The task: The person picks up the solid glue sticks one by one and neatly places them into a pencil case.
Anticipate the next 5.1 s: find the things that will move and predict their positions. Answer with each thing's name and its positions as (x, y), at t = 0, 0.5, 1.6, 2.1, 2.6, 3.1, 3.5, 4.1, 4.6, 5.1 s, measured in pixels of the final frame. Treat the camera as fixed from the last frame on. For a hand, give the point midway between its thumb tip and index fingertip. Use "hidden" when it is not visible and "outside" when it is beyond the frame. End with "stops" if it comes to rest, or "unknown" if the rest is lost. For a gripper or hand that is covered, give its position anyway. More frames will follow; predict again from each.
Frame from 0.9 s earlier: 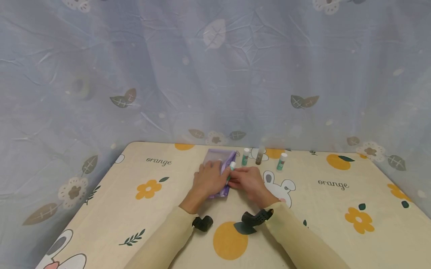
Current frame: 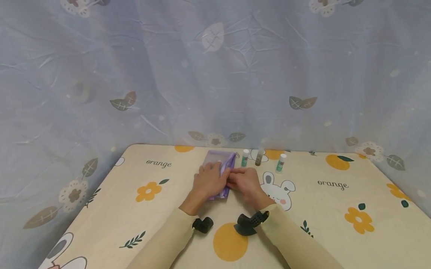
right hand: (226, 171) (229, 168) (246, 161) (251, 158) (255, 155) (263, 150) (273, 144) (287, 140) (287, 143) (284, 150)

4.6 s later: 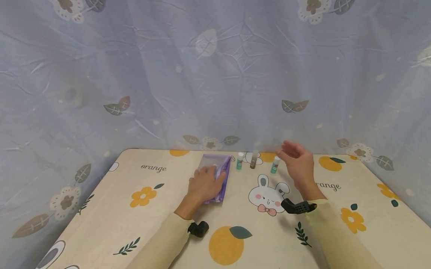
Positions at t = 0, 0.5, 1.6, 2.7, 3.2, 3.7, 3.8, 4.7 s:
green glue stick with white cap: (275, 165) (275, 165) (274, 165) (273, 165) (273, 165) (272, 162) (272, 161) (263, 145)
right hand: (281, 145) (278, 152) (275, 162) (274, 163) (273, 163) (272, 160) (272, 159) (263, 144)

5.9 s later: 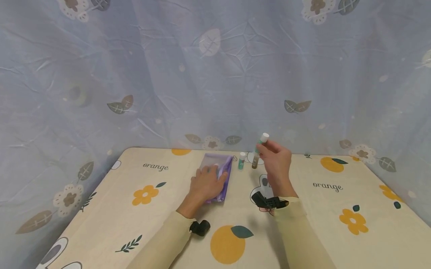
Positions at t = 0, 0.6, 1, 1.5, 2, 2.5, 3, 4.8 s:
green glue stick with white cap: (261, 143) (256, 142) (246, 147) (234, 157) (228, 165) (228, 169) (226, 171) hidden
right hand: (260, 142) (254, 141) (243, 146) (233, 154) (225, 164) (225, 167) (222, 171) (229, 157)

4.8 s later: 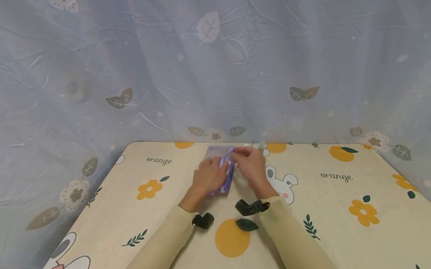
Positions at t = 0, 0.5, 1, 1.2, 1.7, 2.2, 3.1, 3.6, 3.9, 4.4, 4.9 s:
right hand: (232, 151) (232, 143) (234, 138) (236, 138) (248, 133) (259, 130) (268, 129) (266, 133) (266, 136) (264, 141) (263, 145)

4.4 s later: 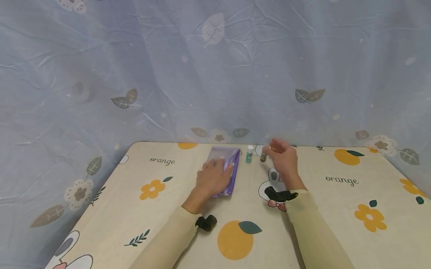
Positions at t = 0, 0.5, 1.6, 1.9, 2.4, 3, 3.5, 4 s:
brown glue stick with clear cap: (264, 154) (264, 153) (264, 153) (265, 153) (265, 153) (265, 151) (266, 146) (265, 140)

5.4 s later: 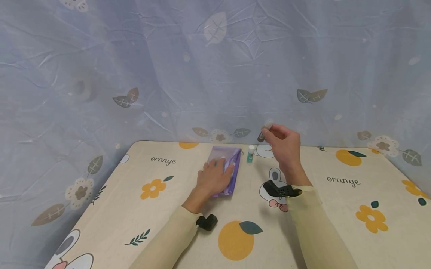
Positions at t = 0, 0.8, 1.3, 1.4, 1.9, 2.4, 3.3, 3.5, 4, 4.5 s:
brown glue stick with clear cap: (264, 132) (253, 138) (245, 142) (244, 142) (243, 147) (242, 155) (235, 167) (235, 168) (234, 168) hidden
right hand: (263, 128) (252, 132) (243, 137) (243, 138) (242, 143) (240, 149) (235, 164) stops

